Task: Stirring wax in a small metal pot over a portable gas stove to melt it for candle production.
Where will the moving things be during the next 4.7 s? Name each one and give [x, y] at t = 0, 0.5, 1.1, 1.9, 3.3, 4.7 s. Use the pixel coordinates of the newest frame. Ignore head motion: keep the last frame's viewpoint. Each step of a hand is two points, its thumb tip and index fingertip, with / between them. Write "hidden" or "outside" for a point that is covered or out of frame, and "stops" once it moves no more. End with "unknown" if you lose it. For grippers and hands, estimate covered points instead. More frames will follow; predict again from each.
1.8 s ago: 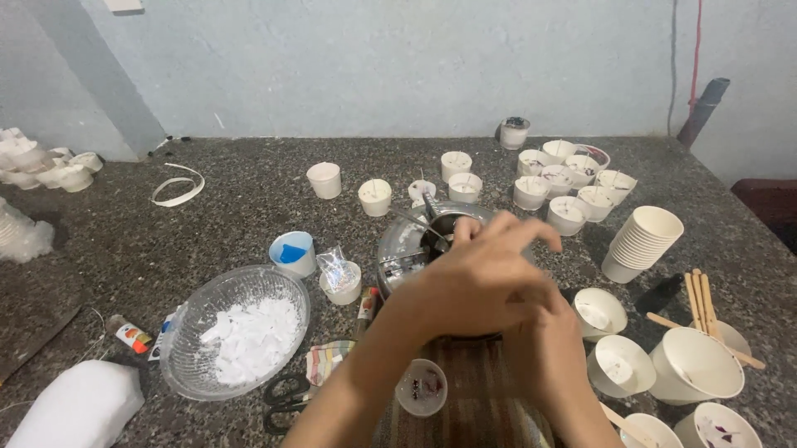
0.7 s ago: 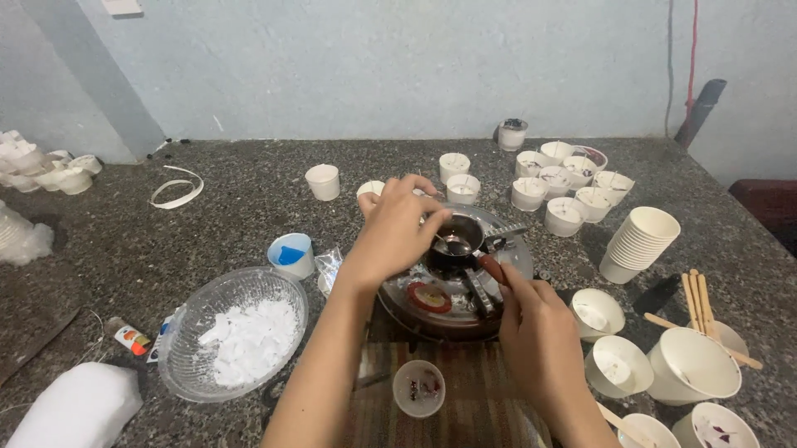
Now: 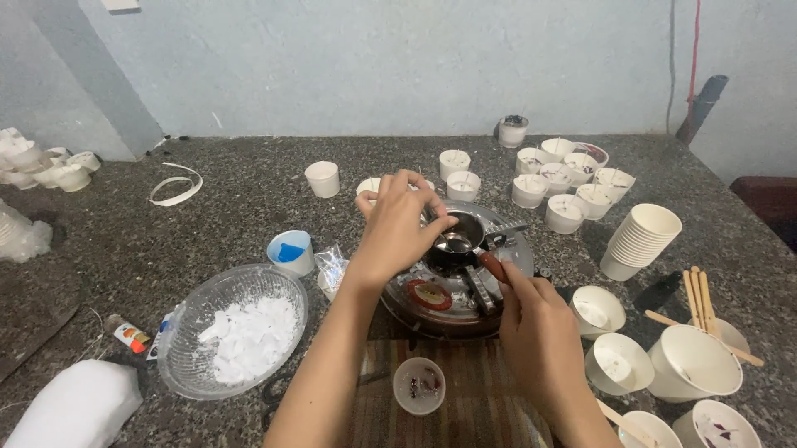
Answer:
small metal pot with wooden handle: [456, 239] [456, 238] [456, 238] [457, 237] [467, 225] [479, 214]
metal spoon: [433, 229] [433, 228] [449, 225] [444, 230] [455, 224] [468, 215]
left hand: [455, 222]/[440, 223] [437, 204]/[429, 187] [452, 196]/[451, 192] [460, 193]/[452, 214] [463, 185]/[466, 210] [471, 190]/[477, 213]
right hand: [509, 294]/[503, 267] [508, 295]/[505, 265] [508, 295]/[502, 263] [512, 294]/[507, 265] [521, 279]/[520, 258] [528, 277]/[528, 255]

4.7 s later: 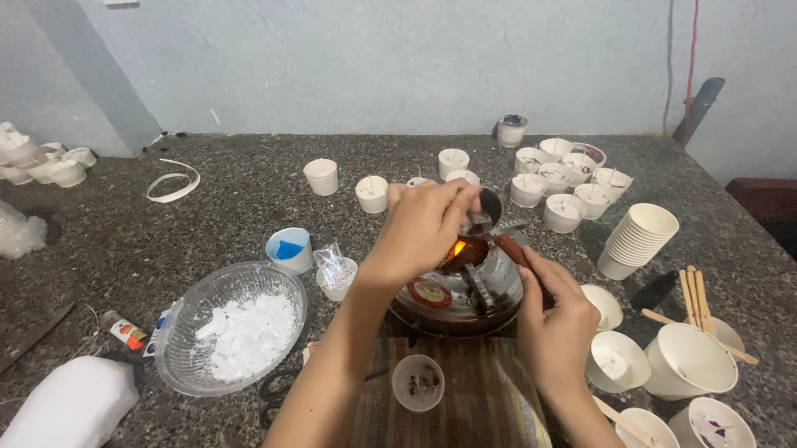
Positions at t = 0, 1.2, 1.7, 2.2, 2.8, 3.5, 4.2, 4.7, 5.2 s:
left hand: [473, 189]/[478, 212] [477, 196]/[483, 205] [474, 201]/[482, 218] [475, 200]/[481, 221] [472, 189]/[465, 216] [470, 196]/[479, 203] [475, 200]/[478, 221] [471, 198]/[471, 223] [465, 190]/[463, 217]

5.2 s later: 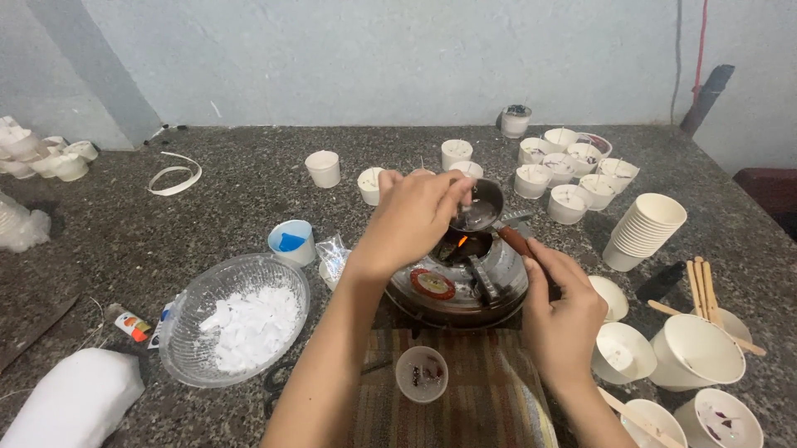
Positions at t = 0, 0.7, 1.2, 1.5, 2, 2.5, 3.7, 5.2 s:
left hand: [468, 180]/[465, 208] [469, 186]/[482, 196] [464, 182]/[477, 190] [451, 171]/[458, 192] [457, 178]/[466, 195] [464, 181]/[471, 195] [467, 180]/[466, 208] [471, 180]/[466, 197]

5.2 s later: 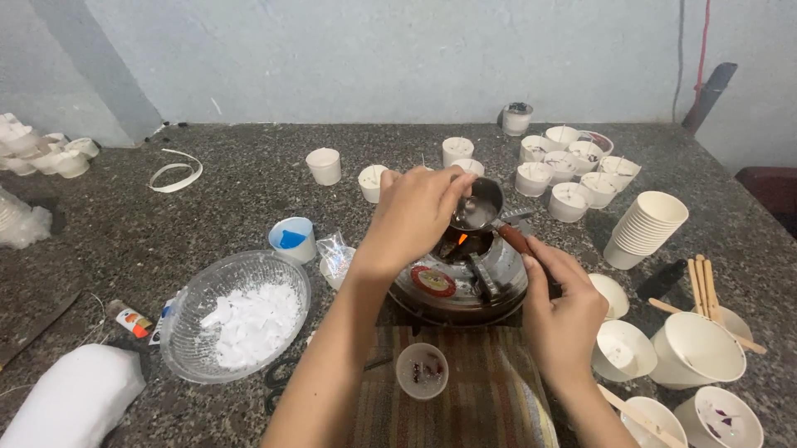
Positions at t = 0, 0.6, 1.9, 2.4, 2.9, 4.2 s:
small metal pot with wooden handle: [476, 204] [478, 205] [478, 205] [478, 205] [477, 205] [466, 220]
left hand: [472, 177]/[467, 195] [472, 180]/[476, 201] [470, 181]/[474, 205] [475, 180]/[477, 209] [475, 179]/[475, 213] [478, 184]/[472, 217]

